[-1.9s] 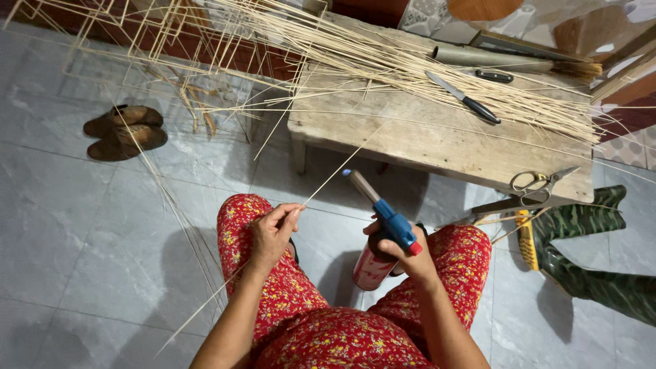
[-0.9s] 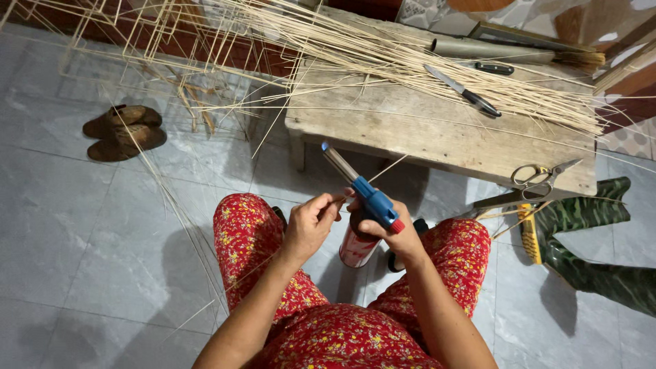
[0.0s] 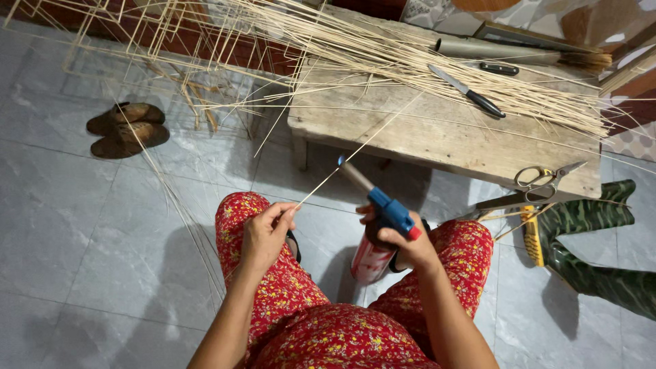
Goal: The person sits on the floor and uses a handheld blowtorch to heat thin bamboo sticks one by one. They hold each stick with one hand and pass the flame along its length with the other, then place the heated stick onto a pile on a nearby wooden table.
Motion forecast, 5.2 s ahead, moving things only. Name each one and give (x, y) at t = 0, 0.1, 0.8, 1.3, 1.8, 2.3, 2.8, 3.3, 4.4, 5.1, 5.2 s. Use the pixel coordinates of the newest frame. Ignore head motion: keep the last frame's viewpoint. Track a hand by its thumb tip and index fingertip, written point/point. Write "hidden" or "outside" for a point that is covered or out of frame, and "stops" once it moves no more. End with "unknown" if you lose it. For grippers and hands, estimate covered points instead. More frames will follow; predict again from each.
blue blowtorch with red gas canister: (380, 230) (379, 240) (393, 219) (383, 231) (395, 223) (383, 209) (382, 193) (377, 227) (375, 230) (384, 194) (398, 187)
thin bamboo stick: (302, 202) (302, 200) (303, 201) (303, 201) (310, 198) (327, 202) (314, 222) (301, 195) (311, 192) (339, 201) (336, 205)
left hand: (292, 212)/(296, 205) (294, 209)/(297, 202) (294, 211)/(299, 203) (298, 206)/(300, 200) (306, 203)/(309, 197) (326, 205)/(328, 201) (316, 231)/(317, 211) (291, 208)/(297, 197) (305, 204)/(308, 194) (331, 214)/(333, 197) (319, 225)/(321, 205)
right hand: (380, 234)/(370, 210) (376, 244)/(366, 226) (393, 213)/(386, 197) (383, 235)/(374, 213) (396, 221)/(392, 201) (385, 208)/(374, 179) (384, 190)/(376, 173) (372, 231)/(364, 212) (371, 232)/(364, 214) (382, 199)/(376, 173) (399, 190)/(391, 163)

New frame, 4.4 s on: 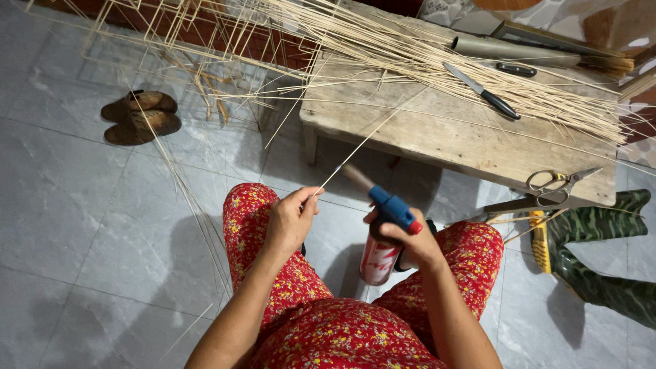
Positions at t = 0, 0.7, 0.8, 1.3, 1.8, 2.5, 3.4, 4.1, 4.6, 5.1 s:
blue blowtorch with red gas canister: (385, 228) (398, 191) (412, 184) (410, 190) (385, 236) (412, 208) (392, 220) (381, 192) (362, 203) (375, 194)
thin bamboo stick: (323, 187) (351, 196) (347, 200) (314, 195) (315, 192) (317, 194) (333, 190) (315, 209) (327, 205) (304, 197)
left hand: (316, 197)/(319, 188) (342, 209)/(345, 192) (329, 219)/(332, 199) (300, 212)/(305, 206) (306, 202)/(310, 196) (305, 207)/(310, 201) (327, 200)/(330, 193) (300, 221)/(306, 208) (317, 214)/(322, 200) (277, 223)/(284, 216)
right hand: (381, 229)/(374, 211) (396, 196)/(390, 170) (413, 187)/(405, 160) (416, 186)/(408, 155) (381, 238)/(373, 221) (413, 199)/(411, 183) (393, 220)/(384, 195) (379, 188)/(371, 165) (359, 205)/(351, 178) (376, 196)/(366, 165)

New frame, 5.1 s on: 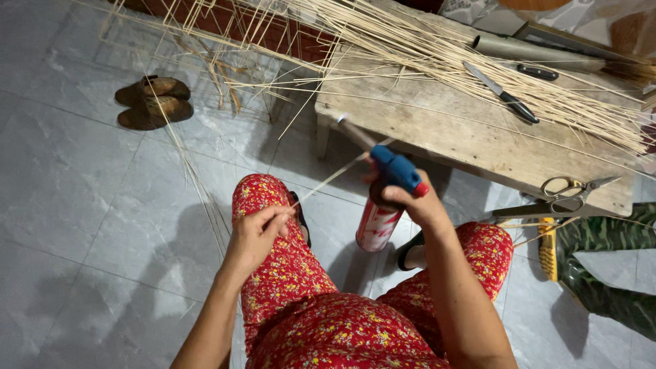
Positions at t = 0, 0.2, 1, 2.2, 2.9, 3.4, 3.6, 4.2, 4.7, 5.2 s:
blue blowtorch with red gas canister: (385, 192) (374, 217) (396, 205) (378, 188) (384, 217) (382, 221) (395, 209) (394, 194) (373, 201) (408, 190)
thin bamboo stick: (313, 192) (310, 180) (315, 175) (339, 193) (316, 173) (316, 173) (318, 176) (343, 203) (344, 195) (331, 192)
left hand: (284, 217)/(291, 210) (291, 201)/(295, 194) (296, 197)/(300, 189) (325, 204)/(331, 193) (297, 194)/(301, 189) (297, 196)/(303, 191) (294, 201)/(299, 194) (286, 232)/(293, 225) (313, 217)/(317, 197) (248, 230)/(254, 225)
right hand: (387, 194)/(377, 161) (369, 225)/(357, 195) (394, 204)/(388, 187) (373, 186)/(369, 161) (381, 221)/(368, 187) (381, 224)/(371, 206) (394, 205)/(386, 190) (397, 188)/(388, 161) (365, 200)/(359, 186) (408, 183)/(403, 167)

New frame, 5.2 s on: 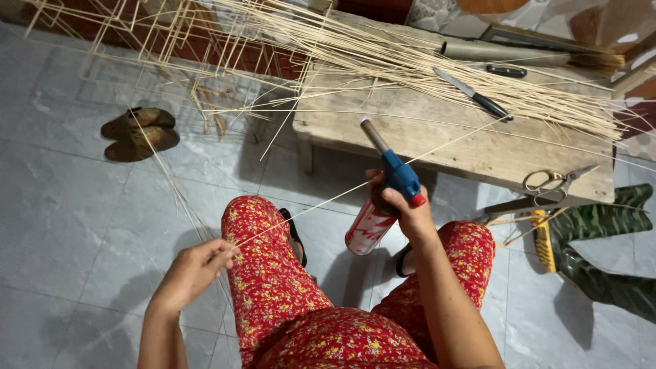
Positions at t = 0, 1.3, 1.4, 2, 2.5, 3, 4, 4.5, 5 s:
blue blowtorch with red gas canister: (386, 198) (406, 220) (404, 221) (409, 204) (416, 195) (420, 195) (413, 190) (385, 201) (407, 197)
thin bamboo stick: (314, 207) (148, 266) (164, 274) (219, 310) hidden hidden hidden hidden hidden
thin bamboo stick: (480, 129) (480, 129) (480, 129) (480, 129) (480, 129) (474, 139) (305, 211) (317, 231) (322, 228)
left hand: (236, 252)/(243, 247) (151, 319)/(156, 311) (167, 320)/(172, 312) (223, 316)/(221, 318) (304, 144)/(307, 136) (328, 124)/(327, 120) (165, 272)/(167, 263) (250, 237)/(252, 218) (309, 248)/(317, 247)
right hand: (384, 192)/(380, 176) (411, 217)/(402, 202) (408, 216)/(400, 201) (413, 202)/(405, 183) (414, 193)/(411, 180) (415, 194)/(413, 182) (417, 182)/(411, 164) (380, 201)/(372, 187) (399, 200)/(393, 181)

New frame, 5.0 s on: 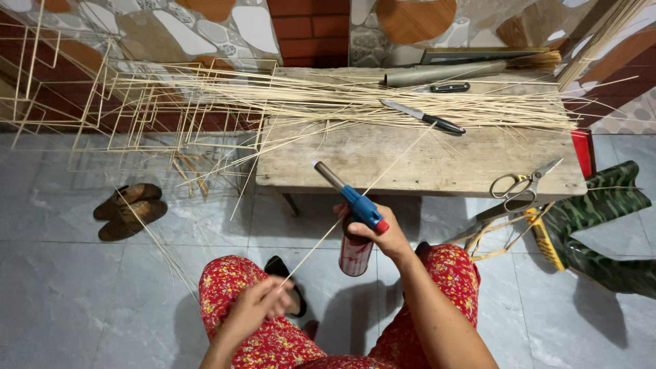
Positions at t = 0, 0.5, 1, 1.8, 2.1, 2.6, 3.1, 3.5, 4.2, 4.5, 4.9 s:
blue blowtorch with red gas canister: (358, 224) (340, 246) (369, 240) (358, 205) (354, 204) (344, 224) (330, 255) (337, 237) (330, 250) (321, 267) (332, 251)
thin bamboo stick: (299, 265) (296, 239) (247, 259) (245, 262) (245, 261) (240, 270) (240, 270) (240, 270) (243, 270) (244, 268) (255, 251)
left hand: (281, 290)/(291, 287) (267, 273)/(272, 263) (234, 273)/(234, 264) (230, 274)/(229, 266) (231, 275)/(230, 266) (229, 275)/(228, 266) (230, 275)/(229, 267) (232, 275)/(231, 267) (234, 274)/(234, 266) (234, 271)/(234, 263) (246, 250)/(245, 243)
right hand: (348, 229)/(344, 211) (330, 253)/(323, 229) (363, 240)/(360, 223) (352, 198)/(352, 179) (347, 198)/(346, 179) (337, 222)/(335, 208) (322, 257)/(319, 243) (330, 237)/(328, 223) (323, 251)/(319, 234) (313, 271)/(312, 259) (325, 251)/(323, 238)

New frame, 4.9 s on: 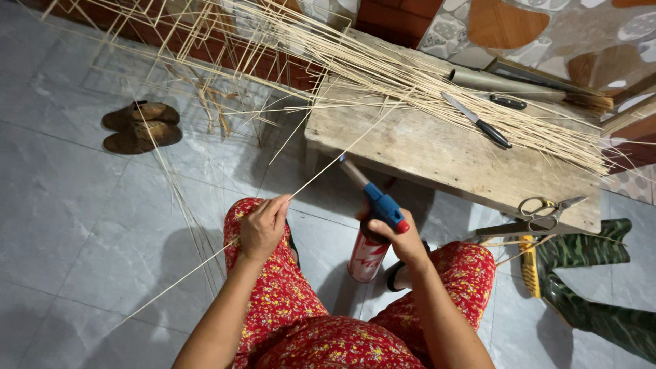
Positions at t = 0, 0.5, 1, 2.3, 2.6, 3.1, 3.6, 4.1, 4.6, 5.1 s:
blue blowtorch with red gas canister: (375, 225) (372, 230) (380, 219) (387, 210) (405, 206) (391, 248) (404, 230) (411, 225) (384, 221) (399, 210)
thin bamboo stick: (279, 205) (285, 202) (286, 202) (337, 216) (316, 212) (320, 196) (323, 199) (325, 198) (355, 204) (322, 214)
left hand: (286, 201)/(287, 194) (291, 199)/(290, 193) (290, 200)/(289, 193) (339, 217)/(342, 207) (296, 231)/(301, 224) (305, 215)/(308, 206) (307, 217)/(310, 207) (311, 214)/(311, 204) (345, 214)/(344, 204) (298, 235)/(304, 229)
right hand: (370, 224)/(366, 210) (366, 227)/(362, 212) (376, 215)/(370, 206) (384, 207)/(379, 191) (406, 206)/(398, 181) (390, 254)/(378, 232) (403, 234)/(395, 209) (410, 225)/(405, 202) (383, 223)/(377, 195) (401, 210)/(391, 180)

